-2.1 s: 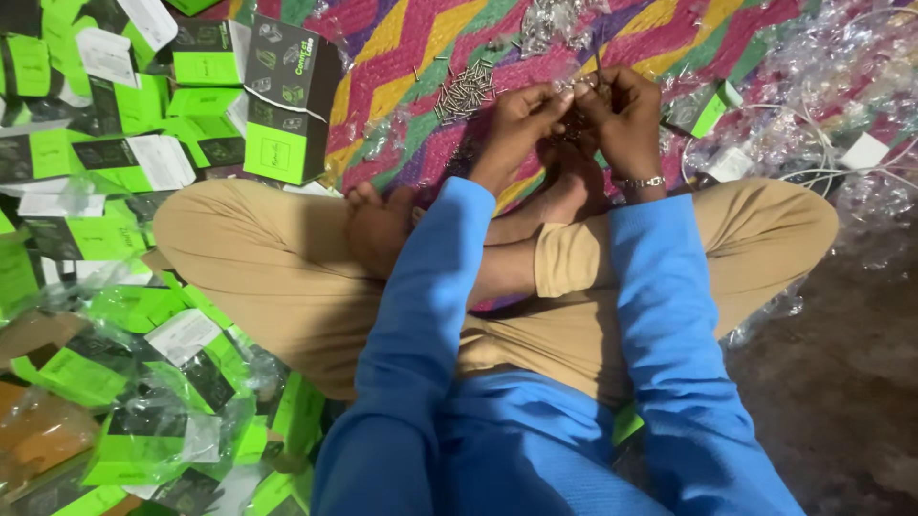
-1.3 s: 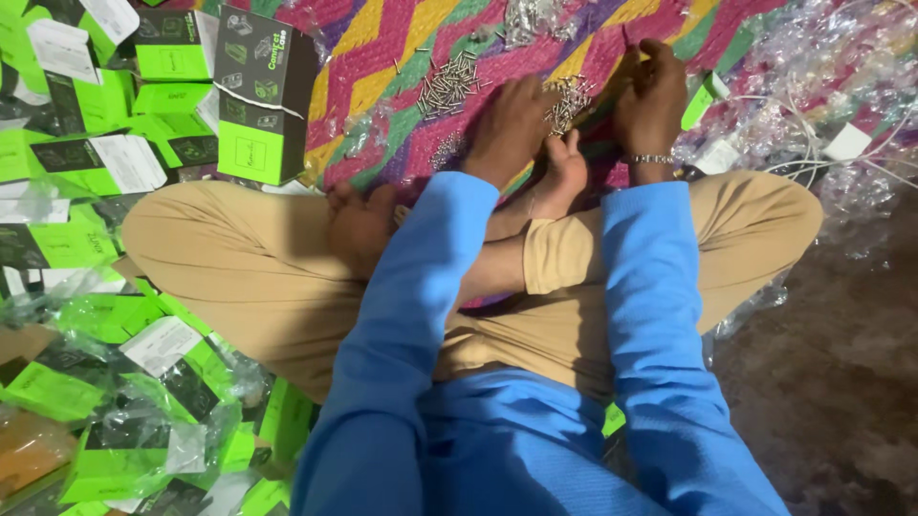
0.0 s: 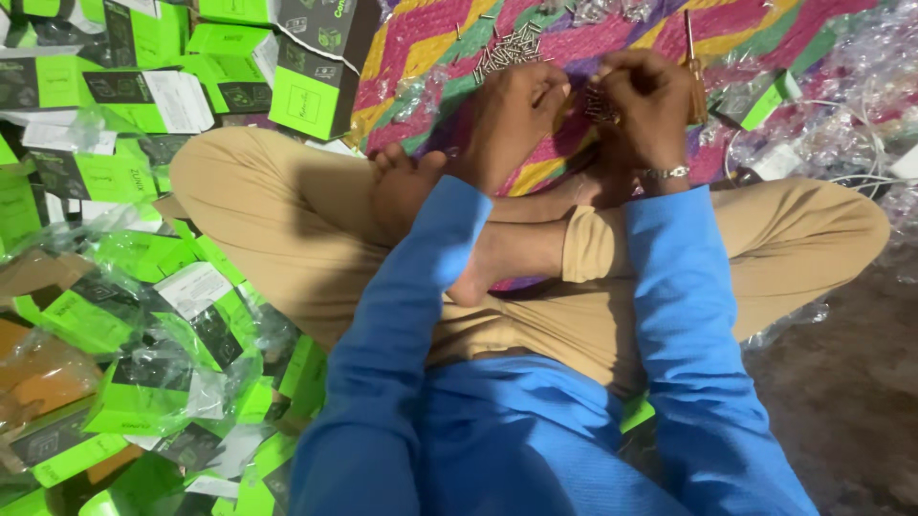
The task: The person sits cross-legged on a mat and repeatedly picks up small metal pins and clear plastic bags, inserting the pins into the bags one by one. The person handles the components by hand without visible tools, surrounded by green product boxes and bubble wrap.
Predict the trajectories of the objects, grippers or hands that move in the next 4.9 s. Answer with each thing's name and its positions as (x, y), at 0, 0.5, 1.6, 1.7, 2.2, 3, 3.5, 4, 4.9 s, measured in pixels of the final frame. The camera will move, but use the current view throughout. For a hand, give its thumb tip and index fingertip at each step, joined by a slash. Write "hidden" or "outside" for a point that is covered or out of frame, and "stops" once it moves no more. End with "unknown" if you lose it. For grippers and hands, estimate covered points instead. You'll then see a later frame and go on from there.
screwdriver with amber handle: (693, 72) (693, 72) (693, 72) (693, 72) (693, 72) (736, 47) (724, 59) (704, 65) (696, 78)
small clear plastic packet of metal pins: hidden hidden hidden hidden hidden hidden (706, 11) (737, 49) (742, 66)
left hand: (558, 91)/(558, 85) (578, 85)/(573, 94) (597, 90)/(584, 107) (602, 88)/(590, 105) (598, 91)/(610, 85) outside (713, 1)/outside (746, 53)/(746, 40) (750, 62)/(747, 75)
right hand: (599, 69)/(600, 61) (582, 95)/(584, 86) (606, 112)/(607, 100) (608, 109)/(611, 104) (682, 85)/(687, 82) (768, 32)/(782, 18) (771, 48)/(790, 17) (759, 58)/(758, 62) (767, 43)/(765, 63)

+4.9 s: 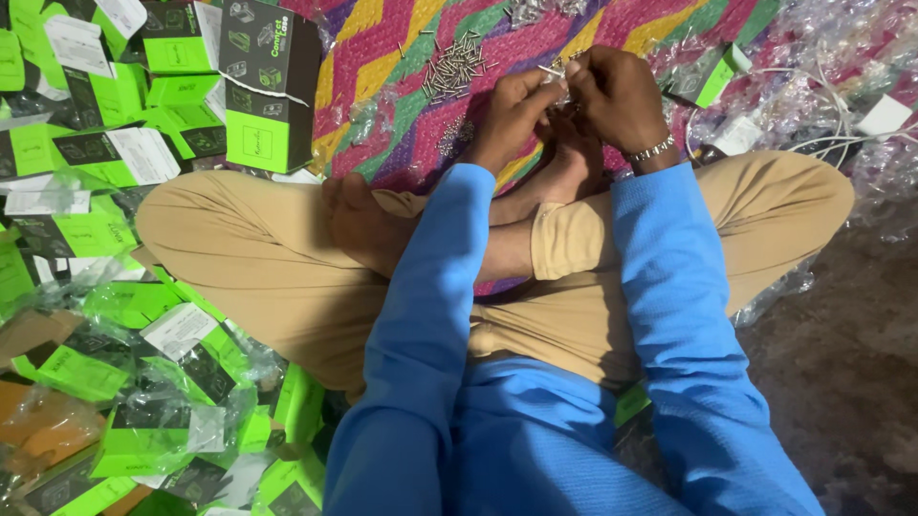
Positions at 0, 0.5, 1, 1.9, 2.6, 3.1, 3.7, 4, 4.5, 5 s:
screwdriver with amber handle: (577, 82) (597, 51) (581, 71) (562, 82) hidden hidden (597, 53) (600, 54) (604, 56) (609, 59)
small clear plastic packet of metal pins: (561, 86) (555, 73) (554, 73) (534, 66) (546, 70) (543, 79) (563, 78) (552, 149) (560, 83) (571, 66)
left hand: (566, 82)/(571, 91) (553, 73)/(557, 56) (539, 62)/(550, 56) (539, 57)/(543, 52) (535, 67)/(540, 54) (545, 88)/(541, 66) (568, 92)/(560, 103) (576, 160)/(563, 153) (566, 80)/(543, 29) (569, 59)/(578, 61)
right hand: (570, 67)/(580, 80) (582, 56)/(583, 69) (568, 76)/(572, 85) (560, 80)/(563, 80) (562, 72)/(566, 77) (553, 79)/(555, 70) (582, 44)/(577, 74) outside/(713, 14) outside/(683, 26) (584, 64)/(590, 56)

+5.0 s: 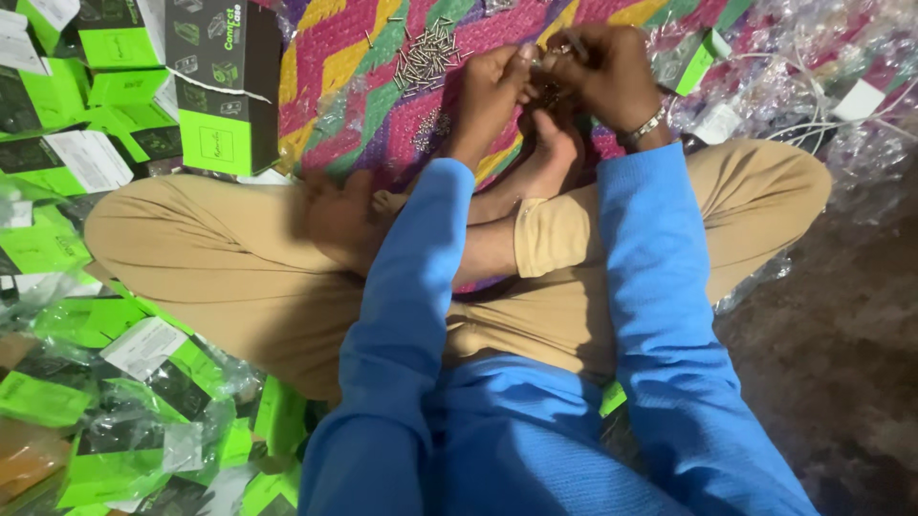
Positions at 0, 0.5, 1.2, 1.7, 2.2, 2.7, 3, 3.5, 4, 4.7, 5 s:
screwdriver with amber handle: (577, 52) (556, 72) (558, 51) (551, 70) (554, 49) (544, 63) (553, 58) (559, 49) (566, 43) (565, 52) (566, 53)
small clear plastic packet of metal pins: (539, 57) (526, 73) (523, 71) (521, 71) (518, 57) (508, 64) (525, 68) (522, 59) (526, 57) stops
left hand: (536, 49)/(547, 51) (527, 57)/(540, 70) (521, 72)/(525, 47) (520, 73)/(519, 43) (515, 61)/(520, 36) (509, 57)/(517, 51) (531, 69)/(537, 57) (526, 66)/(529, 60) (529, 61)/(539, 59) (540, 73)/(542, 79) (527, 74)/(536, 80)
right hand: (552, 55)/(558, 47) (533, 82)/(542, 80) (537, 59)/(539, 60) (530, 78)/(527, 78) (536, 61)/(539, 64) (520, 62)/(529, 67) (537, 63)/(539, 66) (531, 54)/(535, 50) (537, 47)/(557, 67) (537, 54)/(554, 69) (541, 58)/(552, 64)

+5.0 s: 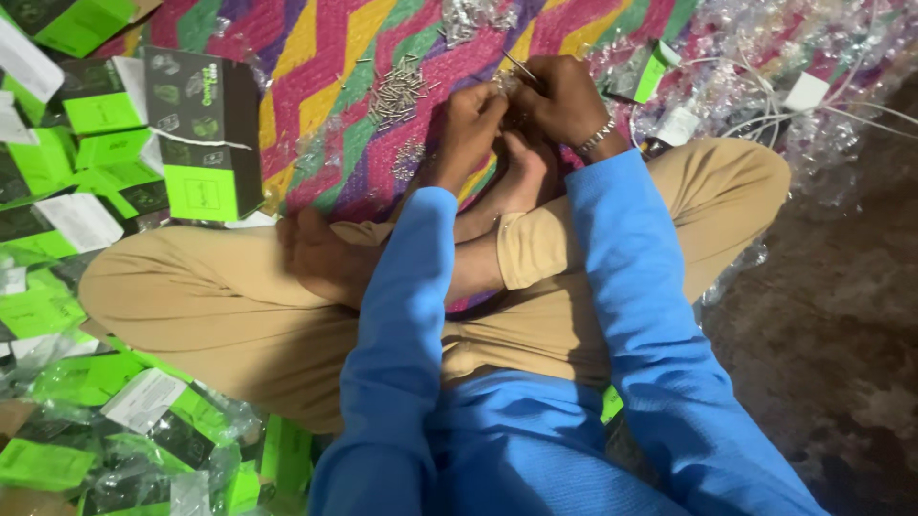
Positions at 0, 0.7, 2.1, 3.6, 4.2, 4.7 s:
screwdriver with amber handle: (534, 77) (547, 65) (561, 60) (556, 63) (534, 87) (525, 36)
small clear plastic packet of metal pins: (503, 86) (520, 73) (534, 76) (534, 70) (512, 87) (500, 37)
left hand: (502, 98)/(509, 102) (512, 80)/(525, 88) (503, 85)/(516, 50) (533, 75)/(526, 51) (506, 72)/(501, 64) outside
right hand: (512, 84)/(523, 88) (533, 73)/(544, 75) (554, 73)/(551, 67) (541, 76)/(548, 71) (526, 102)/(530, 100) (519, 48)/(521, 28)

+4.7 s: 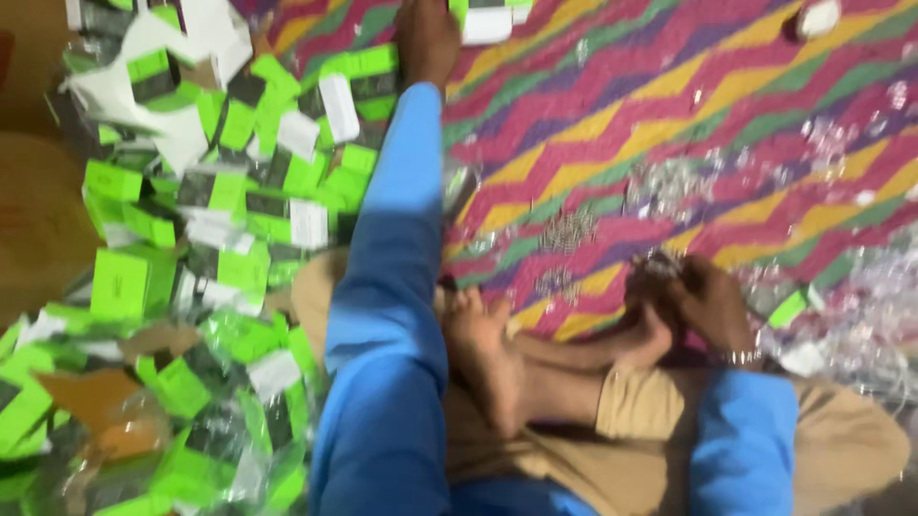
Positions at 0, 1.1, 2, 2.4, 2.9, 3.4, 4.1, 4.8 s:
screwdriver with amber handle: (680, 275) (616, 203) (612, 211) (626, 233) (616, 255) (617, 260) (703, 239) (731, 246)
small clear plastic packet of metal pins: (658, 265) (597, 204) (593, 207) (604, 226) (599, 237) (603, 244) hidden hidden
left hand: (449, 15)/outside outside (602, 201)/(609, 195) (610, 225)/(610, 219) (603, 217)/(611, 217) (600, 230)/(604, 224) (608, 260)/(613, 254) (630, 248)/(631, 250)
right hand: (672, 282)/(678, 267) (606, 216)/(611, 204) (602, 210)/(599, 209) (615, 229)/(611, 233) (613, 265)/(612, 256) (615, 263)/(614, 255) (695, 231)/(688, 227) (649, 217)/(629, 229)

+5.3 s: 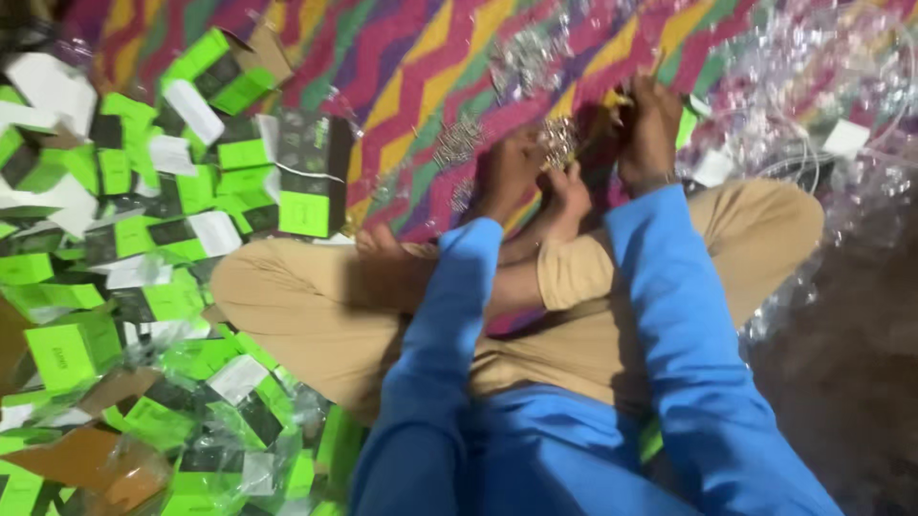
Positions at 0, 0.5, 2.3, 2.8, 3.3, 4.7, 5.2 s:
screwdriver with amber handle: (653, 79) hidden hidden hidden hidden (581, 127) (598, 121)
left hand: (549, 143)/(539, 137) (537, 135)/(536, 115) (538, 96)/(530, 97) (550, 85)/(546, 88) (558, 94)/(554, 88) (563, 139)/(543, 113) (567, 134)/(576, 138)
right hand: (642, 74)/(633, 89) (616, 85)/(609, 100) unknown

